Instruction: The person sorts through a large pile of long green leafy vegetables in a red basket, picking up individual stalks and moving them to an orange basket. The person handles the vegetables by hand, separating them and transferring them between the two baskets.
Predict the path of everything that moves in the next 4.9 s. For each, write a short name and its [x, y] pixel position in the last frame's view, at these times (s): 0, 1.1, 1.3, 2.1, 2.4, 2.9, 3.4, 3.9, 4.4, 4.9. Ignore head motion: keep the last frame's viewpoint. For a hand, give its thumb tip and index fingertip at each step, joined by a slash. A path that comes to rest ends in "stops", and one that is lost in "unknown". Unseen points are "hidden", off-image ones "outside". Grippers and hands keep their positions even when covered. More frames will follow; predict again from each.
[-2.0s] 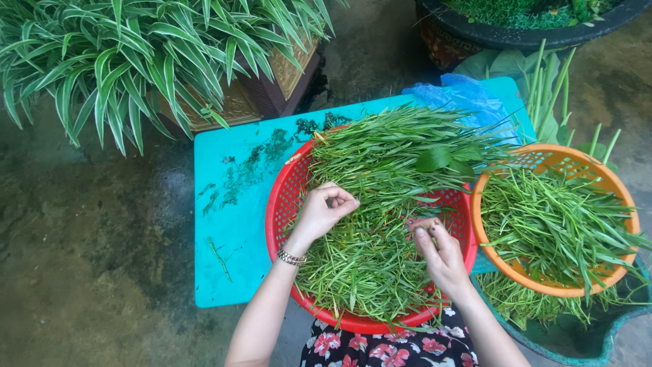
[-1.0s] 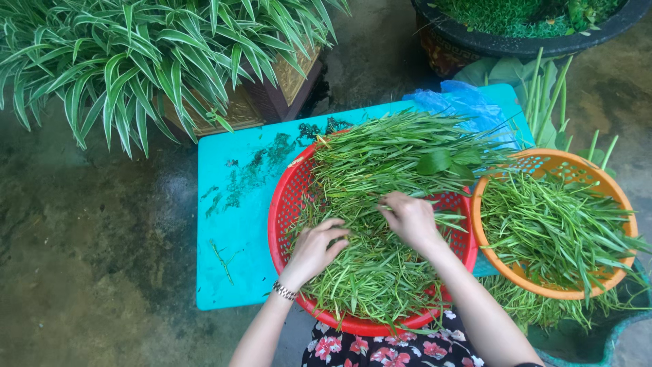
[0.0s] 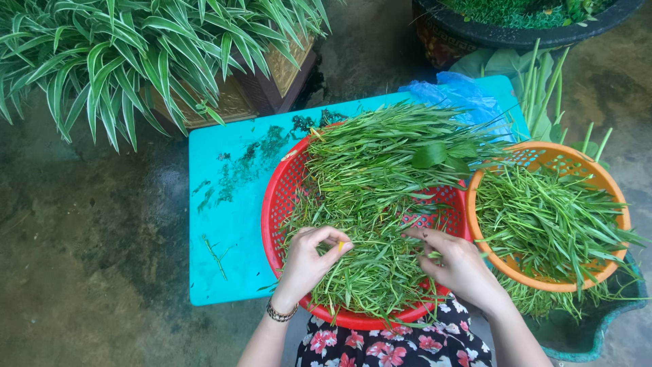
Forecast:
bunch of green leafy stalks: [436, 255] [461, 255] [468, 258] [444, 249] [419, 252] [410, 243] [430, 236] [418, 245] [426, 257] [438, 238]
long green leafy stalk: hidden hidden hidden [337, 227] [339, 227] [379, 210] [352, 188] [344, 185] [387, 209] hidden
left hand: [349, 246]/[345, 242] [343, 208]/[341, 203] [348, 202]/[346, 199] [288, 264]/[285, 258] [291, 266]/[289, 260] [334, 253]/[331, 251] [332, 250]/[326, 248] [337, 252]/[329, 248] [338, 256]/[334, 252] [354, 265]/[352, 263]
right hand: [423, 260]/[409, 235] [474, 231]/[469, 227] [479, 239]/[474, 234] [421, 251]/[420, 242] [380, 272]/[375, 264] [351, 263]/[347, 253] [375, 247]/[374, 242] [359, 257]/[351, 246] [417, 233]/[414, 236] [376, 263]/[372, 249]

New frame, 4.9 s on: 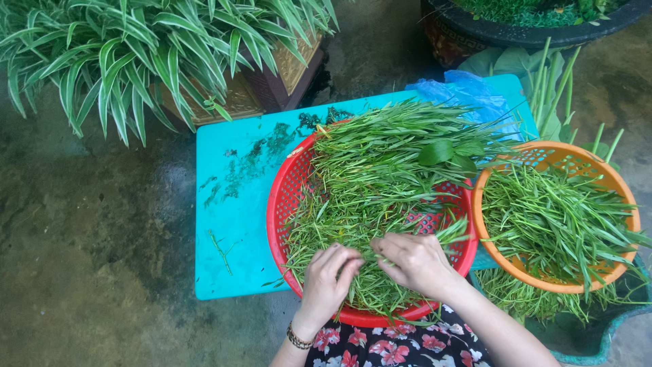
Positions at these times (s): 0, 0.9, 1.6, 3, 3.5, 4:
bunch of green leafy stalks: [443, 236] [462, 254] [444, 240] [438, 258] [428, 242] [443, 243]
long green leafy stalk: hidden hidden hidden [362, 199] [407, 227] hidden
left hand: [359, 262]/[356, 260] [334, 169]/[335, 167] [344, 252]/[352, 242] [326, 234]/[324, 233] [340, 260]/[340, 258] [325, 187]/[327, 184]
right hand: [380, 261]/[376, 246] [474, 227]/[461, 229] [384, 252]/[377, 238] [429, 235]/[428, 233] [379, 259]/[364, 242] [429, 229]/[429, 221]

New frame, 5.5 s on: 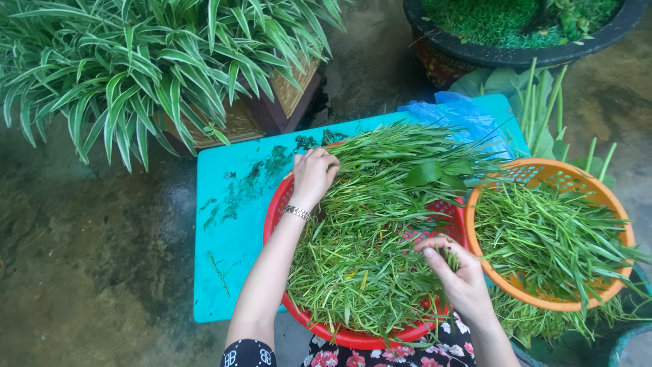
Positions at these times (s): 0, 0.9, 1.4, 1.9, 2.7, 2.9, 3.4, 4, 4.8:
bunch of green leafy stalks: [440, 275] [438, 262] [438, 255] [436, 274] [443, 274] [432, 268] [423, 249] [452, 256] [410, 257]
long green leafy stalk: hidden hidden hidden hidden [382, 164] [387, 197] [401, 243] hidden hidden
left hand: [339, 166]/[337, 165] [372, 244]/[376, 236] [373, 251]/[374, 249] [334, 240]/[341, 235] [326, 195]/[325, 190] [323, 225]/[322, 217] [346, 261]/[346, 256] [319, 207]/[316, 199] [360, 252]/[360, 247]
right hand: [427, 253]/[420, 249] [407, 245]/[407, 232] [393, 259]/[384, 245] [433, 245]/[430, 244] [444, 244]/[438, 245] [408, 257]/[409, 248] [372, 263]/[367, 250] [438, 240]/[432, 231] [376, 263]/[371, 240]

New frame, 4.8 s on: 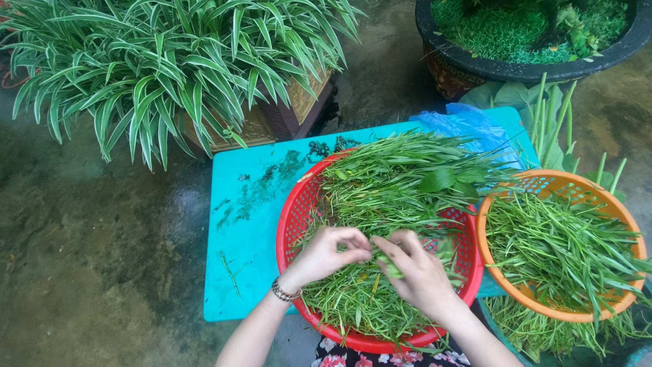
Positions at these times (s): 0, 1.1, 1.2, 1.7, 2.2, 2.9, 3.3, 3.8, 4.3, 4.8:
bunch of green leafy stalks: [418, 260] [447, 259] [457, 256] [447, 253] [438, 254] [507, 279] [614, 238] [575, 234] stops
left hand: [368, 255]/[367, 249] [357, 242]/[356, 235] [362, 249]/[362, 242] [358, 286]/[353, 269] [367, 252]/[364, 248] [359, 293]/[356, 288] [358, 286]/[357, 267] [325, 171]/[328, 166] [347, 164]/[346, 160] [352, 236]/[351, 225]
right hand: [384, 266]/[379, 242] [403, 249]/[397, 233] [397, 259]/[382, 237] [420, 244]/[415, 235] [412, 249]/[411, 238] [476, 254]/[473, 243] [565, 209]/[572, 202] [521, 231]/[558, 192] [525, 242]/[529, 226] [443, 254]/[441, 243]

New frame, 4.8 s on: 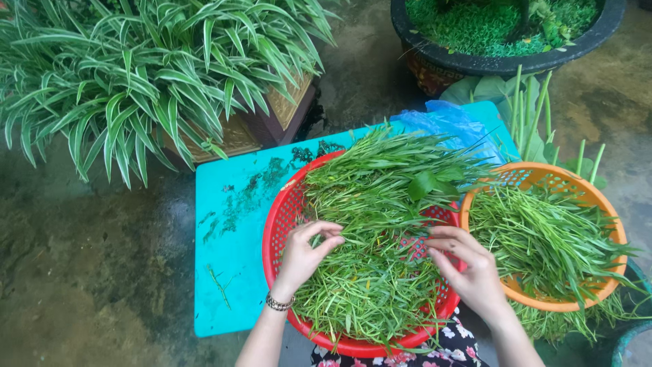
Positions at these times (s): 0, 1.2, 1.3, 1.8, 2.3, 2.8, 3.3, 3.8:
long green leafy stalk: hidden hidden hidden hidden [374, 146] [349, 163] [355, 217] [351, 218]
left hand: [342, 240]/[340, 230] [361, 264]/[357, 248] [363, 264]/[357, 249] [362, 304]/[363, 272] [342, 160]/[337, 152] [305, 207]/[304, 197] [327, 269]/[326, 261] [330, 276]/[330, 269]
right hand: [432, 254]/[429, 243] [380, 260]/[373, 251] [376, 261]/[370, 251] [408, 240]/[404, 239] [412, 242]/[408, 237] [414, 245]/[410, 241] [362, 256]/[356, 247] [345, 277]/[340, 268]

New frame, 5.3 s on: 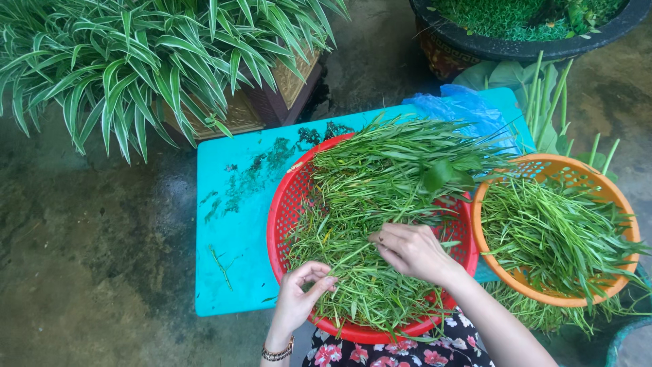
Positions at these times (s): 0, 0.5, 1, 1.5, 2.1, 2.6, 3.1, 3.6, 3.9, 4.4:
bunch of green leafy stalks: [423, 240] [498, 243] [485, 273] [457, 249] [422, 240] [434, 232] [449, 242] [446, 255] [448, 255] [451, 251]
long green leafy stalk: hidden hidden hidden hidden hidden hidden hidden [394, 140] [392, 138] [394, 116]
left hand: [332, 280]/[331, 275] [314, 202]/[313, 194] [339, 157]/[337, 152] [345, 201]/[349, 195] [328, 254]/[328, 246] [313, 257]/[309, 241] [326, 145]/[330, 142] [348, 158]/[343, 151] [342, 154]/[338, 150] [331, 152]/[333, 143]
right hand: [380, 247]/[373, 239] [560, 226]/[548, 233] [542, 244]/[529, 253] [485, 234]/[477, 233] [373, 241]/[357, 223] [439, 191]/[432, 188] [484, 196]/[474, 192] [475, 209]/[466, 208] [475, 213]/[466, 211] [464, 214]/[454, 217]

